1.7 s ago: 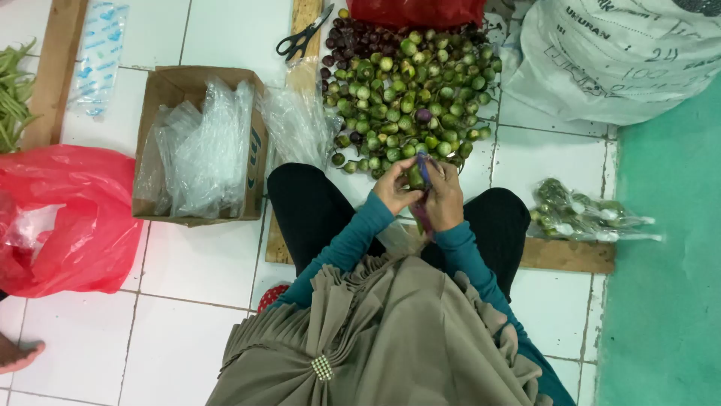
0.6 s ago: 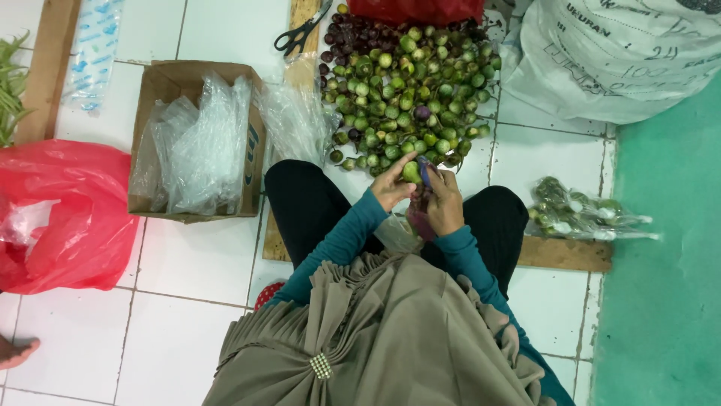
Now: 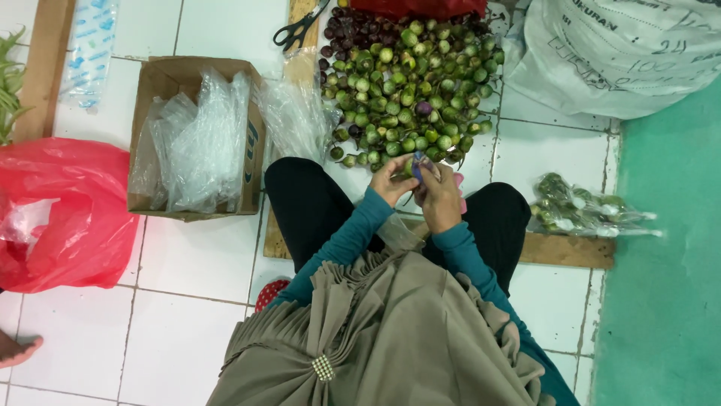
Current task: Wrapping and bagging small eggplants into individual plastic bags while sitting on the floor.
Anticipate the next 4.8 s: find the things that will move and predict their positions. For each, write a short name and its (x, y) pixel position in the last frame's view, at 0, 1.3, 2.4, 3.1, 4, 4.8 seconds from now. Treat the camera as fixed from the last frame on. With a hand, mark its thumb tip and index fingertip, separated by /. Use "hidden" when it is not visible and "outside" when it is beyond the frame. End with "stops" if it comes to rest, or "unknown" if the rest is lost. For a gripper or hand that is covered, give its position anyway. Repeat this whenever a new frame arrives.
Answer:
purple and pink cloth: (421, 173) (414, 181) (414, 200) (421, 200) (465, 232) (454, 234)
small clear plastic bag: (399, 233) (399, 233) (399, 233) (399, 233) (379, 218) (410, 202)
small round green eggplant: (410, 167) (400, 178) (410, 166) (415, 169) (456, 220) (445, 218)
left hand: (419, 177)/(411, 153) (412, 181)/(404, 163) (400, 170)/(406, 161) (412, 170)/(411, 174) (423, 267)/(422, 247) (401, 200)/(401, 194)
right hand: (427, 176)/(415, 167) (419, 190)/(410, 183) (428, 195)/(413, 184) (422, 195)/(419, 189) (468, 218)/(474, 222) (460, 220)/(471, 226)

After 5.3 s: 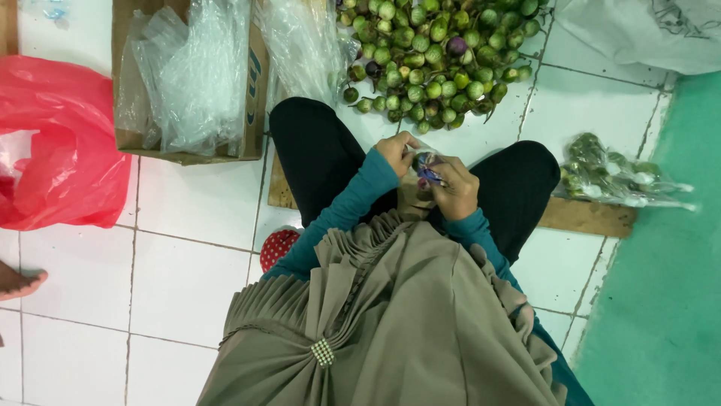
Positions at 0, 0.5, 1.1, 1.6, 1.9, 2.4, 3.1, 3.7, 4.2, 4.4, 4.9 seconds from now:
purple and pink cloth: (428, 178) (458, 171) (463, 157) (430, 147) (427, 187) (456, 170) (452, 157) (464, 163) (440, 177) (454, 164) (449, 170)
small clear plastic bag: (419, 161) (400, 150) (354, 145) (383, 143) (425, 135) stops
small round green eggplant: (420, 164) (398, 156) (377, 153) (377, 153) (385, 150) stops
small round green eggplant: hidden hidden hidden (420, 140) (431, 157) (441, 155) (436, 153) (444, 164) (441, 166) (432, 159) (421, 149)
left hand: (412, 153)/(415, 146) (388, 146)/(391, 139) (313, 149)/(319, 140) (352, 135)/(358, 129) (429, 162)/(441, 143) (440, 164)/(438, 136) (435, 165)/(430, 141) (442, 175)/(441, 150) (438, 176)/(444, 155) (431, 172)/(430, 145) (411, 153)/(419, 160)
right hand: (427, 168)/(431, 170) (455, 148)/(465, 140) (422, 136)/(427, 132) (419, 144)/(428, 135) (433, 168)/(434, 168) (465, 152)/(464, 150) (465, 144)/(455, 140) (482, 137)/(469, 142) (449, 140)/(438, 153) (447, 161)/(454, 144) (443, 174)/(450, 159)

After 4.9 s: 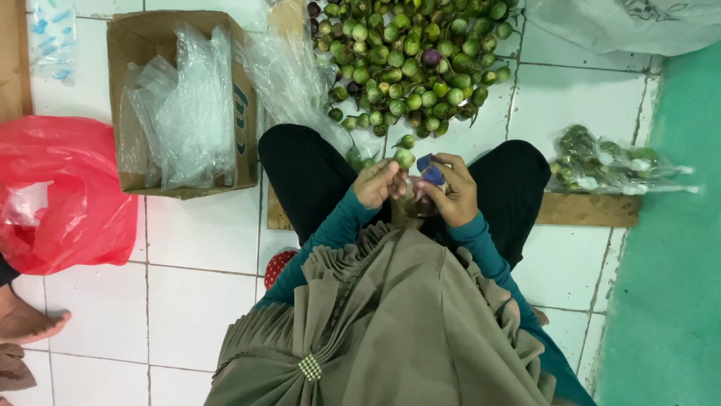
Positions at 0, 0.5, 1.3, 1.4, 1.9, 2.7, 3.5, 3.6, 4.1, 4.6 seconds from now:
purple and pink cloth: (428, 178) (425, 176) (445, 170) (433, 171) (440, 172) (434, 171) (421, 188) (420, 190) (433, 194) (436, 196)
small round green eggplant: (403, 159) (414, 177) (417, 167) (420, 173) (419, 169) (422, 170) (410, 175) (409, 178) (421, 180) (425, 183)
left hand: (394, 164)/(404, 170) (409, 180)/(413, 165) (410, 166)/(414, 160) (416, 168)/(418, 167) (412, 165)/(418, 155) (418, 162)/(414, 160) (407, 165)/(406, 175) (409, 166)/(409, 175) (301, 103)/(296, 98) (322, 113)/(314, 119)
right hand: (422, 182)/(428, 167) (411, 188)/(421, 169) (432, 177)/(441, 167) (420, 184)/(430, 160) (426, 177)/(437, 162) (435, 172)/(434, 160) (417, 176)/(425, 177) (419, 176)/(427, 177) (433, 178)/(441, 180) (433, 183)/(442, 183)

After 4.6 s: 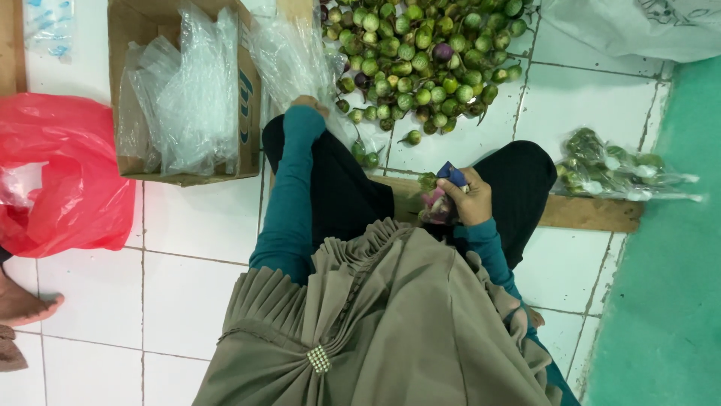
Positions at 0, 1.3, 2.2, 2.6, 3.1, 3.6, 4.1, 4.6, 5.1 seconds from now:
purple and pink cloth: (442, 195) (422, 193) (438, 175) (418, 177) (417, 203) stops
small clear plastic bag: (355, 138) (407, 163) (409, 163) (389, 148) (401, 152) (441, 145) (444, 158) (436, 160) (428, 165)
small round green eggplant: (371, 159) hidden hidden hidden hidden (409, 166) (408, 177) stops
small round green eggplant: (428, 180) (412, 193) (406, 157) (400, 144) (417, 155) (438, 167) (440, 172) hidden hidden
left hand: (325, 106)/(317, 112) (399, 153)/(404, 148) (396, 147)/(404, 142) (376, 128)/(381, 122) (392, 137)/(399, 131) (401, 184)/(410, 152) (402, 191)/(407, 167) (407, 197)/(411, 161) (411, 195)/(405, 176)
right hand: (437, 181)/(445, 181) (412, 190)/(417, 185) (444, 156)/(456, 151) (412, 170)/(417, 177) (408, 141)/(409, 139) (460, 123)/(460, 130) (463, 140)/(465, 145) (454, 139)/(447, 139) (442, 145)/(440, 144)

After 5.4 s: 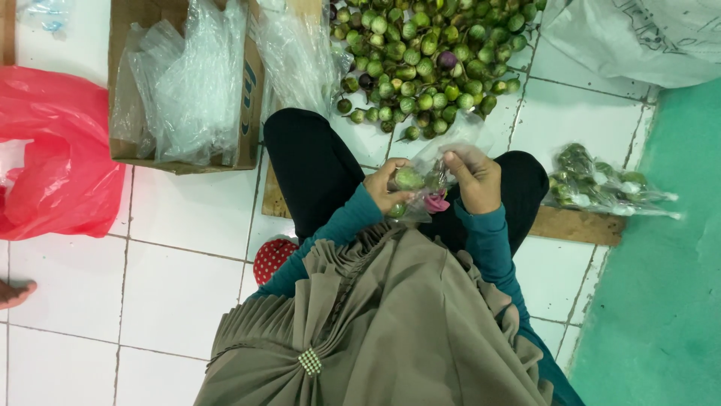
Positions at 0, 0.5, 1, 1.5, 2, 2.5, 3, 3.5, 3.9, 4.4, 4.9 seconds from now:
small clear plastic bag: (434, 169) (435, 166) (436, 166) (429, 169) (426, 180) (424, 180) (426, 179) (424, 173) (435, 161) (434, 161) (416, 137)
left hand: (417, 191)/(408, 158) (423, 196)/(417, 159) (422, 196)/(411, 177) (419, 186)/(410, 165) (426, 197)/(429, 174) (426, 194)/(414, 173) (417, 164)/(419, 164) (413, 165)/(408, 159) (430, 191)/(424, 159) (414, 185)/(414, 155) (418, 177)/(416, 157)
right hand: (445, 154)/(445, 151) (447, 153)/(448, 146) (436, 164)/(440, 154) (441, 157)/(442, 152) (430, 166)/(431, 161) (436, 165)/(425, 157) (444, 161)/(434, 152) (447, 157)/(436, 153) (467, 141)/(461, 142) (459, 140)/(457, 145) (428, 163)/(438, 141)

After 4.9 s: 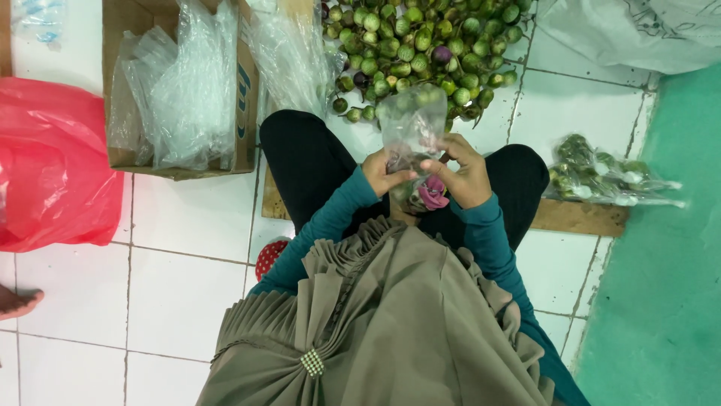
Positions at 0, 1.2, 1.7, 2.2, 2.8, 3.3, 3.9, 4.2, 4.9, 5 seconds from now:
small clear plastic bag: (411, 133) (412, 163) (412, 167) (425, 180) (420, 162) (425, 171) (432, 174) (426, 169) (414, 204) (415, 200)
left hand: (414, 173)/(412, 154) (401, 158)/(407, 171) (414, 168)/(424, 170) (440, 215)/(441, 201) (425, 192)/(429, 203) (423, 196)/(422, 203) (425, 189)/(423, 205) (417, 182)/(415, 196) (413, 199)/(408, 205) (412, 197)/(420, 190)
right hand: (423, 159)/(432, 136) (431, 153)/(428, 156) (414, 162)/(416, 157) (423, 152)/(421, 147) (488, 134)/(499, 107) (451, 144)/(450, 137) (450, 143)/(455, 141) (462, 167)/(461, 150) (425, 202)/(423, 202) (426, 187)/(423, 191)

